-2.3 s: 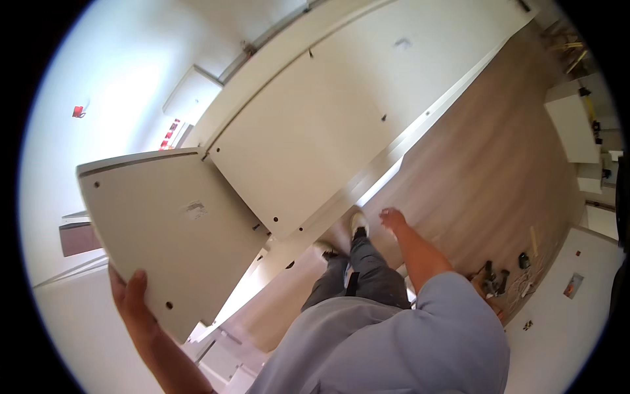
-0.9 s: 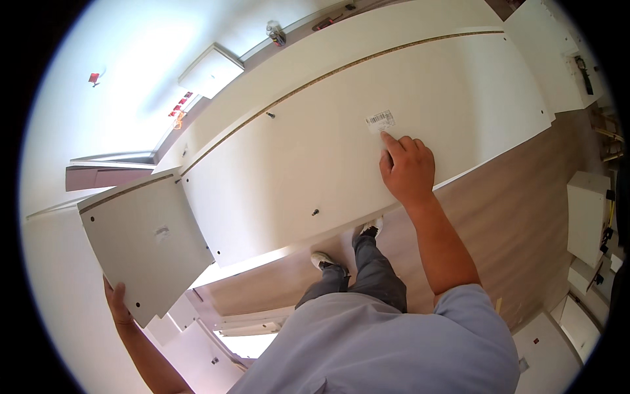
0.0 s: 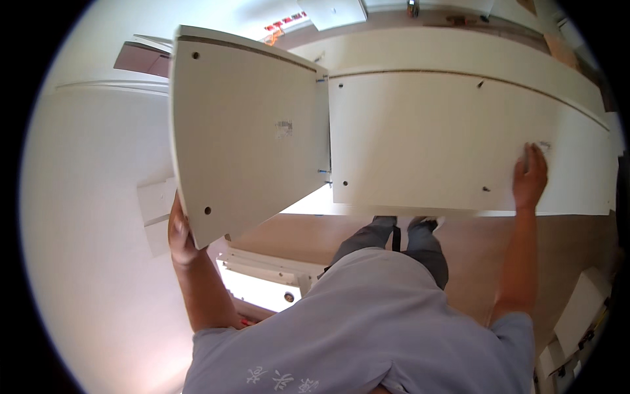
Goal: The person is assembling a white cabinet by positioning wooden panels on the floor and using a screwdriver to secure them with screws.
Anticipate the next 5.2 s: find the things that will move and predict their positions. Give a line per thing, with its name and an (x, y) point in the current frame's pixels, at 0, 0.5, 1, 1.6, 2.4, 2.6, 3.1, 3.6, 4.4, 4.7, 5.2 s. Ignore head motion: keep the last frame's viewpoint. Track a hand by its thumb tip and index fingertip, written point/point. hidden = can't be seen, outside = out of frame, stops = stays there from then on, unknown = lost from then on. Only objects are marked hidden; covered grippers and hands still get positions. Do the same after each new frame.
white notched panel with groove: (251, 133) (256, 126) (260, 128) (224, 141) (196, 159) (197, 157) (221, 134) (196, 168) (210, 167) (229, 162) (276, 154)
left hand: (175, 225)/(198, 173) (259, 214)/(244, 195) (288, 197)/(282, 183) (294, 185)/(292, 178) (297, 194)/(298, 185) (302, 199)/(301, 188) (318, 199)/(315, 183) (296, 200)/(294, 191) (308, 201)/(309, 190) (329, 205)/(325, 192) (339, 204)/(333, 192)
right hand: (524, 159)/(529, 143) (532, 163)/(535, 147) (534, 162)/(537, 148) (532, 160)/(536, 147) (539, 158)/(543, 143) (539, 158)/(542, 142) (535, 158)/(539, 143) (534, 146)/(539, 137) (514, 173)/(512, 160) (513, 172)/(512, 160) (506, 169)/(505, 157)

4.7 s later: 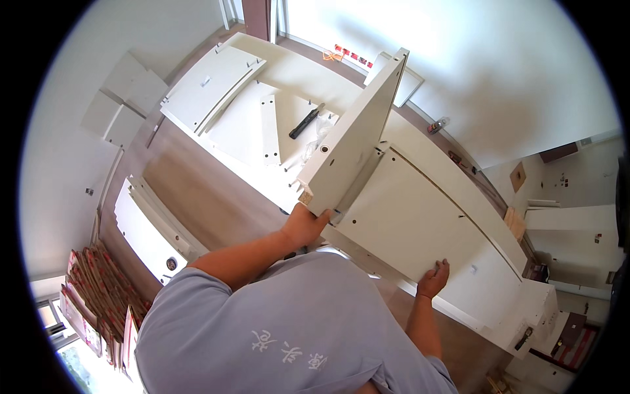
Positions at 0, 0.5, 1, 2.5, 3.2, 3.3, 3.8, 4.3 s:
white notched panel with groove: (356, 140) (398, 175) (403, 193) (390, 171) stops
screwdriver with dark green handle: hidden hidden hidden hidden hidden hidden (337, 166) (321, 170)
left hand: (329, 213)/(328, 202) (331, 217)/(330, 206) (333, 219)/(329, 207) (339, 217)/(331, 213) (314, 165)/(318, 161) (318, 170)/(319, 163) (317, 169)/(317, 166) (307, 148)/(309, 151)
right hand: (435, 271)/(438, 263) (432, 266)/(436, 258) (431, 265)/(436, 256) (429, 264)/(435, 255) (341, 275)/(341, 270) (322, 257)/(323, 250) (330, 172)/(344, 161) (310, 179)/(328, 166)

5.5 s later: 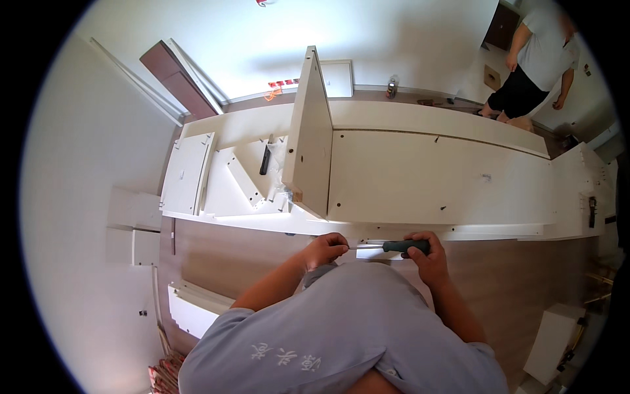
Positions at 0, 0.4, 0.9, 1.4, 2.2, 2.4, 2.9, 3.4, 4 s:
screwdriver with dark green handle: (394, 246) (409, 245) (398, 210) (344, 200) (342, 190) (340, 194) (337, 193) (381, 246) (424, 268)
left hand: (346, 249)/(345, 249) (363, 252)/(362, 249) (379, 219)/(377, 211) (334, 226)/(322, 221) (335, 217)/(328, 217) (329, 222)/(327, 220) (335, 248)/(339, 252) (337, 236)/(341, 238) (395, 242)/(394, 243)
right hand: (409, 250)/(413, 239) (425, 245)/(426, 239) (403, 219)/(408, 210) (351, 205)/(349, 196) (342, 184)/(349, 171) (340, 191)/(345, 179) (333, 180)/(340, 177) (392, 236)/(397, 235) (441, 270)/(437, 273)

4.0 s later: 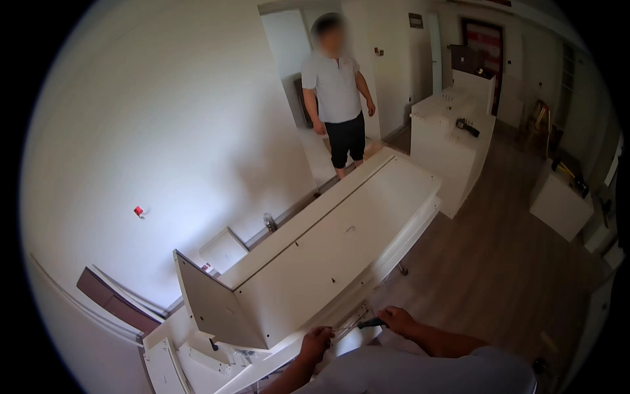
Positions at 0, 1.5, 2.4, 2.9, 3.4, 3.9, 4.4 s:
screwdriver with dark green handle: (364, 324) hidden hidden (338, 309) (369, 312) (355, 321) (305, 297)
left hand: (327, 328)/(331, 328) outside (288, 382)/(295, 382) (309, 365)/(313, 366) (338, 313)/(336, 315) (325, 325)/(324, 327) (287, 312)/(287, 307)
right hand: (376, 313)/(380, 316) (228, 279)/(228, 269) (237, 273)/(239, 266) (355, 307)/(364, 304) (382, 319)/(383, 311) (369, 322)/(365, 314) (329, 301)/(324, 287)

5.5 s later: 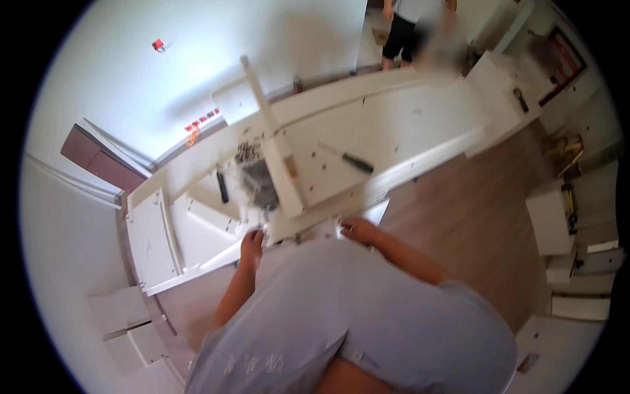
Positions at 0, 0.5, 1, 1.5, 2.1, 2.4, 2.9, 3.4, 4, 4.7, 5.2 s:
white grooved panel with protruding bolts: (153, 241) (153, 241) (153, 241) (153, 244) (121, 254) (106, 241) (185, 161) (234, 161) (209, 182) (208, 195) (197, 208)
left hand: (260, 233)/(263, 233) (264, 254)/(266, 252) (204, 285)/(208, 284) (176, 266)/(181, 265) (137, 272)/(140, 264) (136, 274)/(137, 261) (185, 256)/(175, 243) (187, 254)/(171, 242) (171, 272)/(162, 258) (160, 265)/(154, 270) (178, 263)/(173, 271)
right hand: (344, 231)/(346, 226) (390, 264)/(392, 262) (351, 235)/(351, 235) (314, 268)/(315, 266) (264, 255)/(267, 251) (173, 232)/(173, 227) (217, 220)/(227, 195) (278, 273)/(294, 233) (251, 267)/(258, 232) (250, 267)/(260, 233) (243, 269)/(252, 238)

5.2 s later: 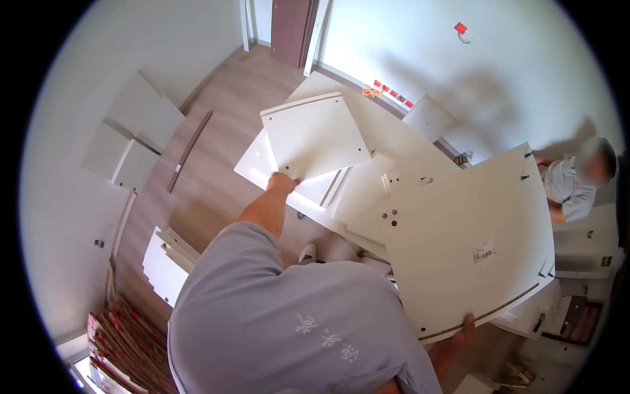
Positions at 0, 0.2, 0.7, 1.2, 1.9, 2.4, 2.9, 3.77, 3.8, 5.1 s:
white grooved panel with protruding bolts: (468, 244) (469, 245) (471, 253) (471, 251) (473, 255) (469, 248) (467, 245) (472, 267) stops
small white grooved panel with holes: (315, 136) (310, 135) (313, 131) (311, 139) (311, 145) (298, 133) (333, 130) (337, 168) (337, 168) (341, 164)
left hand: (299, 183)/(278, 177) (307, 187)/(286, 180) (302, 178)/(302, 157) (262, 175)/(278, 160) (273, 156)/(253, 147) (254, 139)/(247, 134) (313, 174)/(309, 153) (355, 232)/(369, 214) (355, 232)/(369, 214) (359, 229)/(374, 210)

